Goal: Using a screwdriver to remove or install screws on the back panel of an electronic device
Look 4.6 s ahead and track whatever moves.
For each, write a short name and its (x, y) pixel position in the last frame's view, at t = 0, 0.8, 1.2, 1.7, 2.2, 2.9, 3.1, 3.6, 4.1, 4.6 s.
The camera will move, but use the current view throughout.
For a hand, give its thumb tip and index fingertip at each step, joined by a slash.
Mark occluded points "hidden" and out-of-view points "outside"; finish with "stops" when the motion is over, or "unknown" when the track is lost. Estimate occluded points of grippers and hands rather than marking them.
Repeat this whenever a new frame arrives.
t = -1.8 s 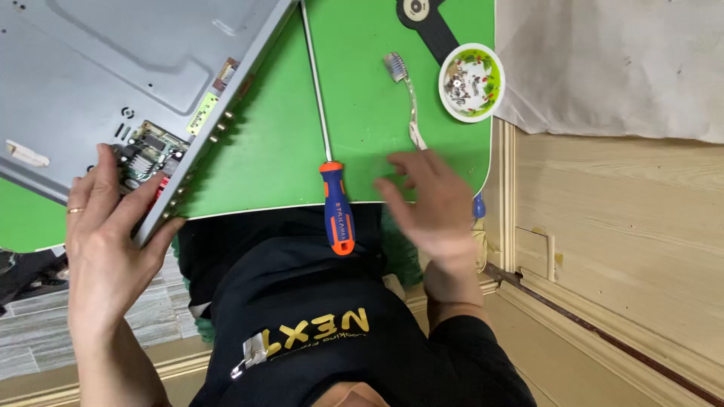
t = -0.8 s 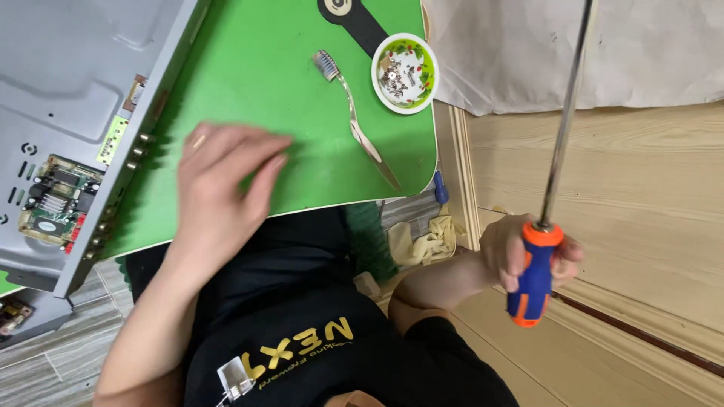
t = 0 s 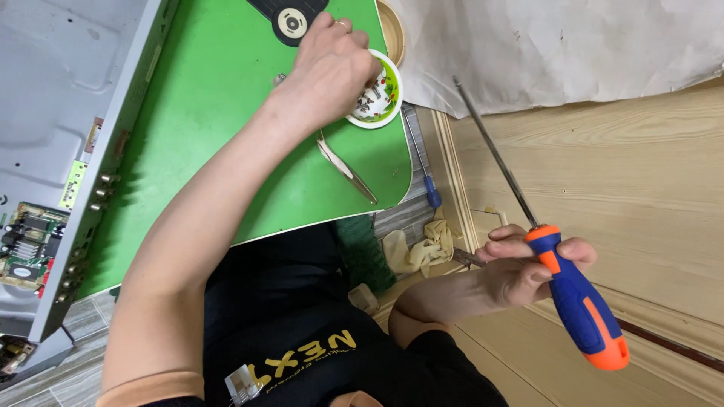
long screwdriver with blue and orange handle: (525, 207) (535, 226) (500, 225) (455, 225) (452, 226) (453, 232) (449, 239) (400, 232) (340, 229) (296, 246)
small metal screw: hidden hidden hidden (248, 188) (247, 183) (248, 184) (247, 190) (213, 187) (182, 204) (169, 220)
left hand: (359, 74)/(356, 82) (352, 71)/(354, 74) (266, 172)/(274, 160) (241, 195)/(248, 187) (242, 189)/(249, 178) (244, 189)/(251, 177) (243, 191)/(249, 186) (197, 206)/(180, 163) (281, 248)/(283, 220) (276, 250)/(290, 236)
right hand: (548, 277)/(559, 251) (576, 300)/(582, 271) (585, 285)/(573, 258) (543, 270)/(521, 244) (541, 270)/(519, 247) (542, 277)/(521, 253) (531, 287)/(515, 263) (478, 269)/(448, 245) (425, 245)/(393, 228) (373, 274)/(363, 228)

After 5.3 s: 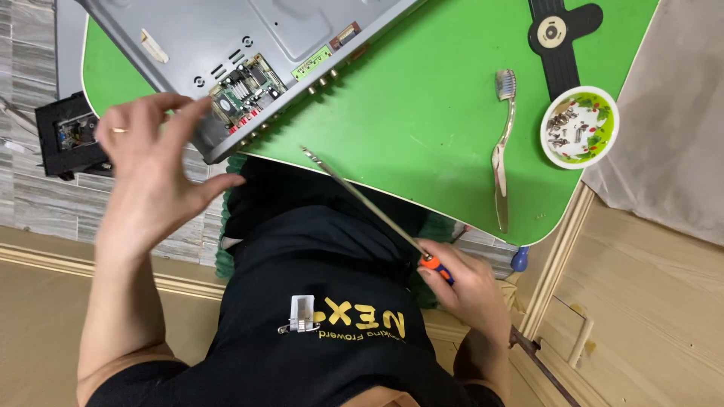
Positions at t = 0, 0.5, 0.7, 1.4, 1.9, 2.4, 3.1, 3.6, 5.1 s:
long screwdriver with blue and orange handle: (400, 232) (385, 232) (382, 231) (370, 227) (369, 228) (368, 227) (374, 226) (389, 216) (435, 209)
gray metal device chassis with circuit boards: (232, 23) (232, 23) (233, 23) (229, 23) (230, 25) (231, 26) (243, 23) (242, 24) (266, 24)
small metal screw: (303, 149) (285, 147) (282, 144) (269, 133) (267, 133) (268, 135) (286, 133) (293, 137) (333, 122)
left hand: (245, 189)/(208, 96) (267, 161)/(236, 90) (262, 149)/(243, 107) (251, 144)/(242, 122) (254, 143)/(243, 121) (254, 140)/(244, 121) (271, 140)/(265, 123) (275, 142)/(268, 124) (314, 129)/(313, 116)
right hand: (421, 270)/(420, 243) (406, 267)/(401, 242) (403, 265)/(398, 240) (391, 263)/(382, 236) (387, 262)/(379, 235) (386, 260)/(376, 234) (394, 275)/(403, 242) (406, 246)/(413, 220) (467, 246)/(482, 234)

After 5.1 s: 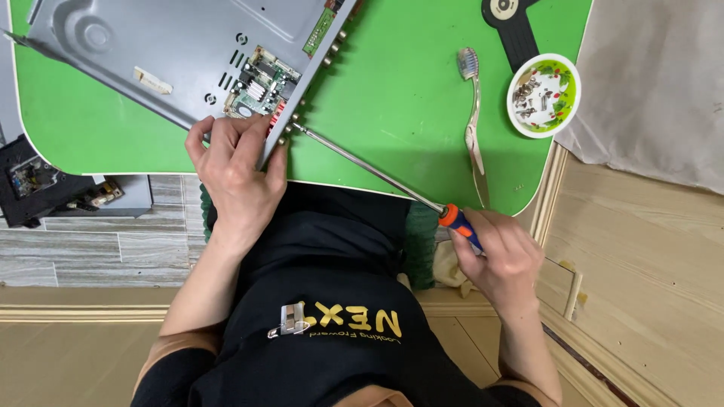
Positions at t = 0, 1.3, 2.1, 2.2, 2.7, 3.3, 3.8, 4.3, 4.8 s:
long screwdriver with blue and orange handle: (414, 196) (420, 192) (415, 198) (414, 199) (418, 196) (416, 201) (422, 206) (413, 210) (415, 211)
right hand: (451, 228)/(464, 213) (462, 227)/(472, 207) (453, 240)/(469, 219) (454, 244)/(466, 222) (459, 235)/(463, 217) (465, 236)/(465, 229) (477, 243)/(468, 234) (462, 242)/(452, 235) (460, 241)/(448, 238)

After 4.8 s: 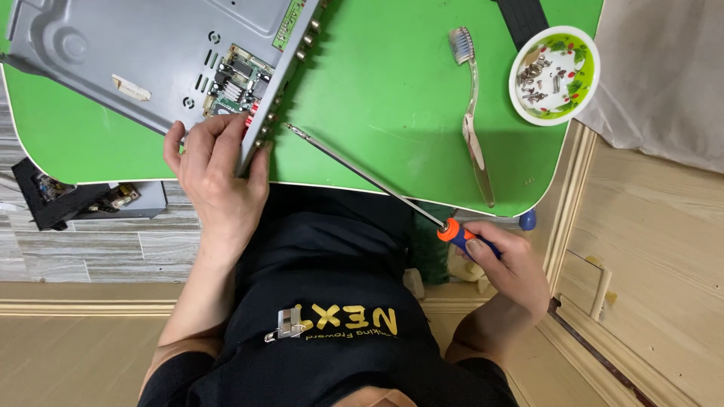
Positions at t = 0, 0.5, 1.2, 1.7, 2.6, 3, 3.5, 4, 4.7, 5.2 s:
long screwdriver with blue and orange handle: (415, 208) (397, 212) (386, 207) (386, 205) (385, 205) (385, 205) (405, 202) (404, 209) stops
small metal screw: (290, 125) (270, 143) (260, 139) (261, 137) (261, 137) (262, 137) (269, 137) stops
right hand: (464, 240)/(451, 237) (449, 239)/(436, 242) (438, 228)/(426, 233) (437, 230)/(424, 231) (436, 226)/(423, 232) (436, 228)/(423, 232) (451, 232)/(457, 215) (449, 255)/(463, 230) (463, 248)/(472, 233) (464, 259)/(476, 238)

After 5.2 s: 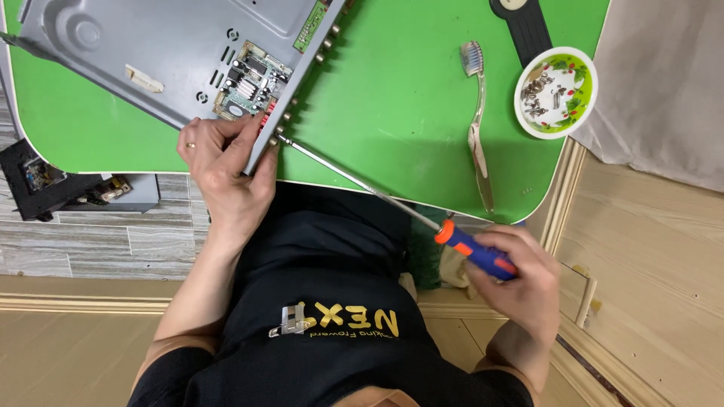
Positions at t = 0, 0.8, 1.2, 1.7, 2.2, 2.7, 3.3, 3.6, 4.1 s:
long screwdriver with blue and orange handle: (412, 213) (413, 206) (424, 203) (422, 204) (421, 205) (420, 210) (415, 216) (414, 209) (460, 238)
right hand: (463, 262)/(476, 242) (466, 245)/(474, 231) (483, 247)/(499, 237) (485, 254)/(497, 232) (483, 255)/(500, 229) (477, 264)/(496, 240) (482, 267)/(479, 248) (484, 242)/(462, 245) (536, 294)/(517, 283)

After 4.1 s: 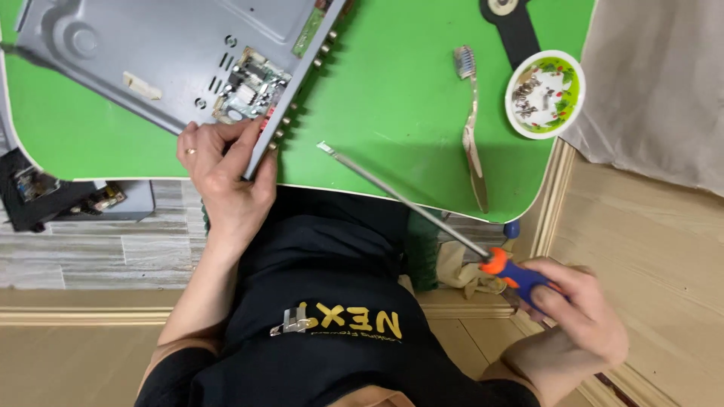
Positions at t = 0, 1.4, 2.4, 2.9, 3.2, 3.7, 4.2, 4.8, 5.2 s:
long screwdriver with blue and orange handle: (457, 236) (621, 59) (632, 65) (522, 229) (465, 202) (470, 197) (481, 201) (466, 199) (423, 206)
small metal screw: hidden hidden hidden hidden (362, 53) (373, 66) (378, 80) (371, 78) (310, 118)
left hand: (265, 142)/(264, 117) (523, 76)/(505, 69) (555, 104)/(550, 89) (431, 114)/(448, 91) (359, 61)/(368, 38) (369, 71)/(385, 55) (375, 84)/(388, 68) (385, 169)/(398, 131) (300, 158)/(244, 96)
right hand: (532, 289)/(513, 279) (565, 117)/(580, 115) (578, 119)/(590, 114) (510, 250)/(499, 212) (474, 248)/(479, 223) (478, 241)/(488, 213) (496, 243)/(509, 214) (478, 240)/(504, 223) (446, 238)/(465, 219)

